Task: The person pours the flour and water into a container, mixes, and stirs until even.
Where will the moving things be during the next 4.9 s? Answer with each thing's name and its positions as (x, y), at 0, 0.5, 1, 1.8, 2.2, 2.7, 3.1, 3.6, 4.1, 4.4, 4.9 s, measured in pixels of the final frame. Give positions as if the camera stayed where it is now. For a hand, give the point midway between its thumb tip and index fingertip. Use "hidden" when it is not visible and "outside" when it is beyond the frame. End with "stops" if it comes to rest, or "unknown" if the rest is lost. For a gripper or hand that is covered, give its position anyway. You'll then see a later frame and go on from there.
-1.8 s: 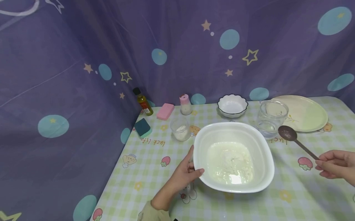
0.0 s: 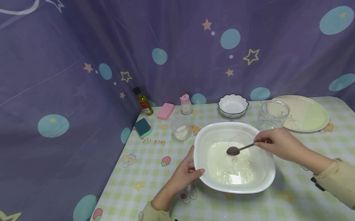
brown long-handled spoon: (247, 147) (240, 149) (245, 145) (259, 160) (251, 167) (233, 159) (231, 151) (241, 144) (253, 150) (256, 158) (244, 165)
right hand: (251, 145) (243, 149) (248, 146) (260, 156) (254, 162) (237, 157) (235, 151) (243, 144) (257, 150) (259, 156) (249, 164)

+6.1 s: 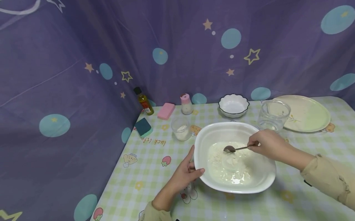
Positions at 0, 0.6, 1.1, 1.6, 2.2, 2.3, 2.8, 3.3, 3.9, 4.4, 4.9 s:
brown long-handled spoon: (241, 148) (252, 159) (244, 162) (238, 156) (243, 146) (246, 145) (259, 152) (254, 166) (234, 161) (230, 150) (242, 145)
right hand: (245, 150) (256, 158) (249, 162) (243, 156) (247, 147) (249, 147) (263, 151) (258, 162) (239, 161) (234, 151) (246, 147)

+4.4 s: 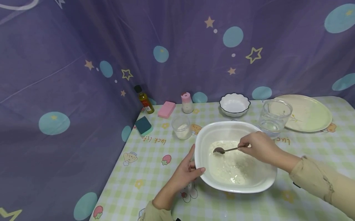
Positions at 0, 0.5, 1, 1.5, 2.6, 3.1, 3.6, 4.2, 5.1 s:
brown long-handled spoon: (231, 150) (243, 144) (257, 148) (258, 159) (230, 152) (240, 147) (248, 155) (241, 160) (231, 154)
right hand: (235, 150) (247, 147) (262, 148) (263, 156) (235, 149) (245, 146) (253, 152) (245, 157) (236, 151)

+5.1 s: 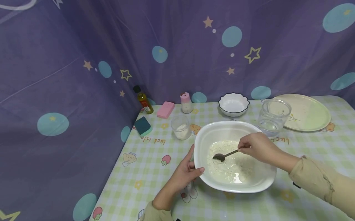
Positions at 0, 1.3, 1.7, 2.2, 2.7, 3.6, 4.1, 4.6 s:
brown long-handled spoon: (230, 153) (256, 148) (255, 160) (238, 162) (228, 157) (242, 142) (253, 144) (257, 147)
right hand: (235, 151) (260, 147) (260, 155) (245, 159) (234, 155) (250, 142) (261, 143) (263, 147)

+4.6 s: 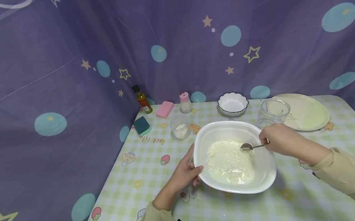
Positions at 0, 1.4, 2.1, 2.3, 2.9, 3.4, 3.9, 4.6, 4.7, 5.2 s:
brown long-handled spoon: (256, 147) (250, 164) (226, 160) (224, 156) (238, 145) (247, 151) (243, 160) (228, 162) (226, 159) (224, 147)
right hand: (262, 147) (257, 160) (233, 158) (232, 154) (245, 146) (254, 151) (251, 160) (236, 160) (234, 157) (233, 147)

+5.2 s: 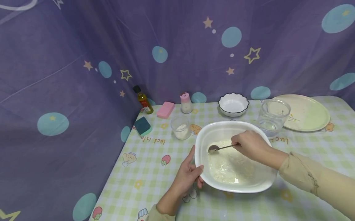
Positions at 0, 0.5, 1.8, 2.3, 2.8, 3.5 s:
brown long-handled spoon: (224, 147) (233, 142) (260, 158) (246, 168) (229, 161) (235, 149)
right hand: (233, 147) (242, 142) (265, 154) (252, 163) (234, 157) (240, 148)

